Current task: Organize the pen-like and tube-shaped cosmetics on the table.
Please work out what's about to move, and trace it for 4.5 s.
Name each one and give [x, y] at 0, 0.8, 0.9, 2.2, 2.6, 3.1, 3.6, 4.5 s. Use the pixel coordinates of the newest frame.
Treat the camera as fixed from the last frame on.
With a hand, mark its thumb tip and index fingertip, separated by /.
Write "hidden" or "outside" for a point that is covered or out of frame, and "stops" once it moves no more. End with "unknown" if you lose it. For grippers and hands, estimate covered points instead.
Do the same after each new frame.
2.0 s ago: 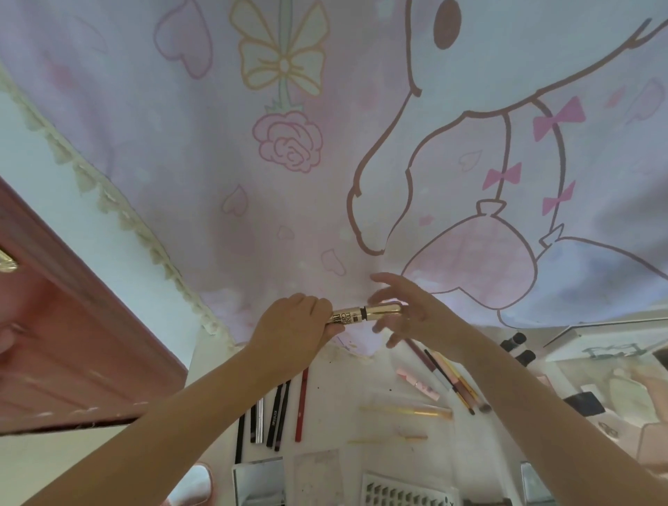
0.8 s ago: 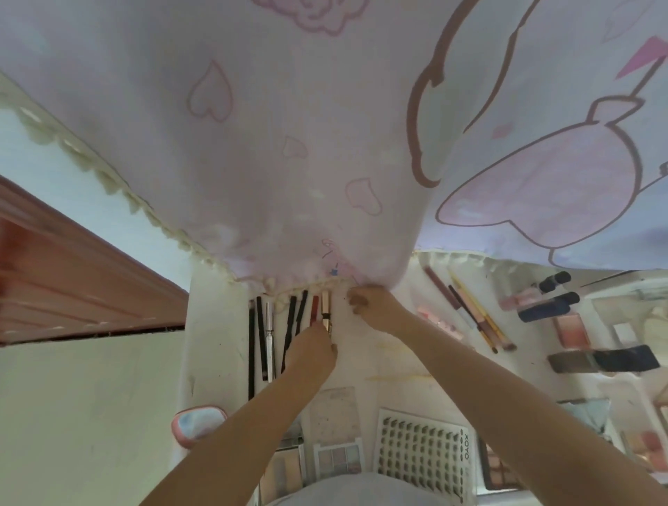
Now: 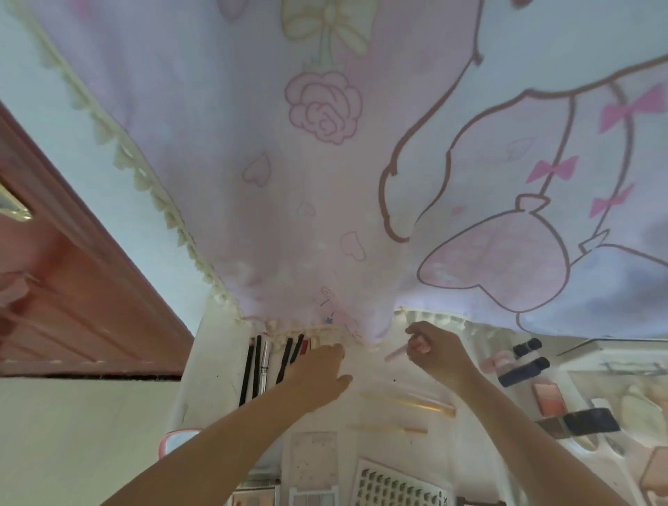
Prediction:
pink lip gloss tube: [407, 348] [525, 296] [487, 299] [449, 348] [497, 372] [504, 393] [511, 377] [511, 377]
peach cosmetic pen with brown cap: [467, 383] [467, 383] [467, 383] [467, 383] [467, 383] [472, 389] [478, 395] [438, 352]
left hand: [352, 371]/[342, 352] [330, 299]/[321, 321] [353, 306]/[350, 327] [447, 331]/[448, 340] [511, 363]/[514, 358] [524, 374]/[519, 370] [501, 357]/[507, 352] [425, 352]/[428, 331]
right hand: [412, 350]/[402, 336] [540, 287]/[531, 299] [497, 293]/[485, 303] [430, 402]/[447, 383] [461, 412]/[485, 400] [497, 406]/[498, 393] [500, 409]/[492, 402] [463, 338]/[460, 349]

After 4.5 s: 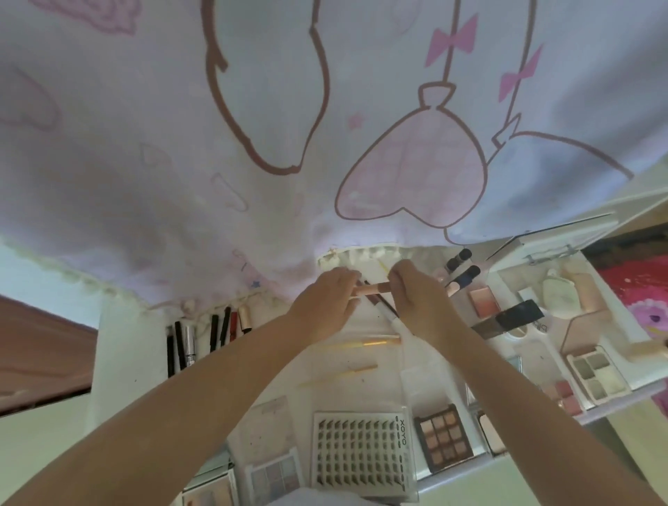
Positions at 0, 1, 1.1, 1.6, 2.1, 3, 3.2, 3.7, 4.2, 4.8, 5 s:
peach cosmetic pen with brown cap: [371, 289] [319, 263] [318, 261] [301, 230] [292, 279] [265, 326] [261, 320] [264, 327] [265, 343] stops
brown cosmetic pen with silver cap: [376, 300] [376, 300] [376, 300] [376, 300] [376, 300] [376, 300] [364, 290] [370, 291] [344, 304] [358, 249] [367, 237]
left hand: [357, 292]/[358, 270] [309, 256]/[294, 267] [306, 256]/[291, 268] [283, 227]/[269, 254] [282, 277]/[271, 297] [269, 345]/[263, 349] [264, 345]/[257, 333] [279, 347]/[265, 340] [324, 310]/[318, 302] [325, 256]/[315, 259] [332, 234]/[319, 245]
right hand: [391, 269]/[390, 280] [374, 229]/[347, 230] [348, 224]/[351, 273] [352, 217]/[338, 217] [334, 257]/[326, 258] [358, 294]/[356, 290] [374, 303]/[378, 296] [387, 293]/[391, 301] [366, 269]/[379, 297] [400, 208]/[389, 234] [402, 227]/[400, 240]

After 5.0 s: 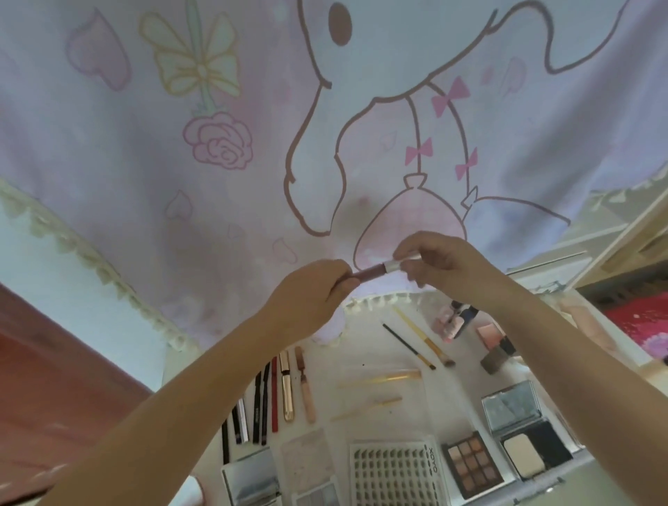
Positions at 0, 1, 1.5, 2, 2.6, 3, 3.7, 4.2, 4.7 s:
brown cosmetic pen with silver cap: [378, 270] [355, 278] [348, 283] [336, 315] [314, 369] [313, 366] [327, 362] stops
gold brush with orange bristles: [386, 378] [386, 378] [386, 378] [386, 378] [386, 378] [386, 378] [381, 370] [391, 357] [389, 351]
slim yellow brush: [368, 408] [368, 408] [368, 408] [368, 408] [368, 408] [368, 408] [368, 408] [388, 390] [393, 354]
left hand: [355, 269]/[346, 280] [327, 274]/[328, 283] [322, 283]/[321, 292] [313, 318]/[313, 325] [321, 390]/[319, 381] [329, 388]/[321, 379] [346, 388]/[343, 386] [348, 425]/[356, 400] [366, 363]/[366, 360]
right hand: [399, 262]/[397, 266] [367, 255]/[369, 274] [364, 280]/[357, 270] [359, 316]/[347, 292] [402, 366]/[398, 355] [407, 368]/[390, 362] [420, 380]/[411, 378] [431, 395]/[420, 392] [431, 379]/[419, 376]

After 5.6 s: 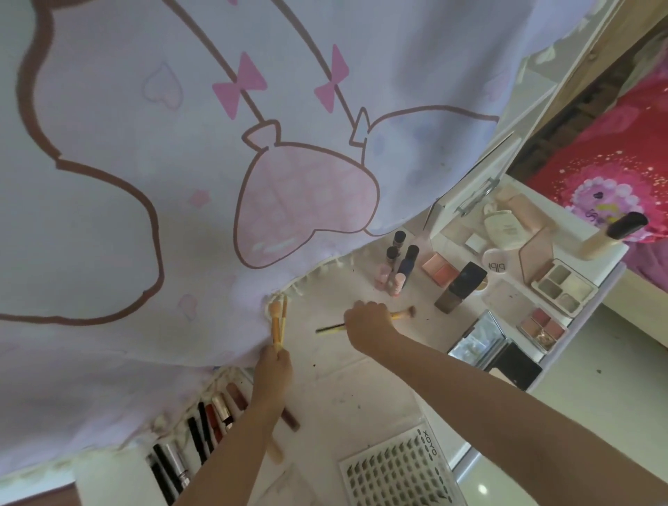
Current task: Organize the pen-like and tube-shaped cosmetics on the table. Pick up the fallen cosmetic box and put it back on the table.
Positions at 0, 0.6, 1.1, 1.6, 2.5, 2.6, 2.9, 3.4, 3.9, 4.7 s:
gold brush with orange bristles: [277, 329] [316, 326] [321, 318] stops
slim yellow brush: [283, 322] [319, 318] [326, 307] stops
yellow brush with dark bristles: [388, 316] [367, 299] [370, 304] stops
thin black brush: [350, 324] [382, 334] [374, 319] stops
brown nine-pan eyeshadow palette: outside outside outside outside outside outside [600, 494] [623, 505] outside outside
left hand: [280, 352]/[286, 359] [326, 345]/[323, 346] [369, 358]/[365, 340] outside outside/[608, 497] outside/[593, 487] [589, 498]/[593, 468] outside/[609, 482] [658, 493]/outside outside/[478, 501]
right hand: [356, 322]/[352, 317] [361, 308]/[334, 294] [420, 367]/[408, 343] outside outside outside outside outside outside [480, 447]/[468, 441]

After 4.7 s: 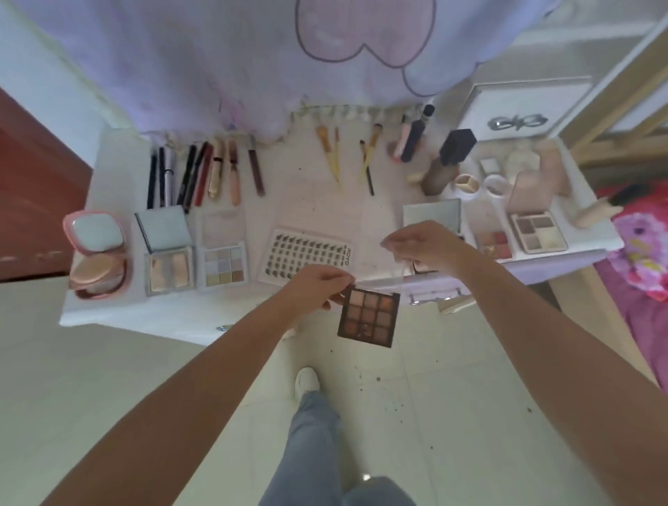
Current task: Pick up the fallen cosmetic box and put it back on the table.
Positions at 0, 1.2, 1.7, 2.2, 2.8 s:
brown nine-pan eyeshadow palette: [368, 317] [405, 281] [400, 290] [381, 274] [380, 255]
left hand: [347, 279]/[357, 283] [378, 274]/[383, 270] [372, 282]/[371, 278] [332, 298]/[321, 238] [331, 274]/[311, 228]
right hand: [383, 245]/[377, 242] [417, 238]/[408, 234] [410, 253]/[402, 252] [380, 216]/[374, 217] [374, 193]/[374, 197]

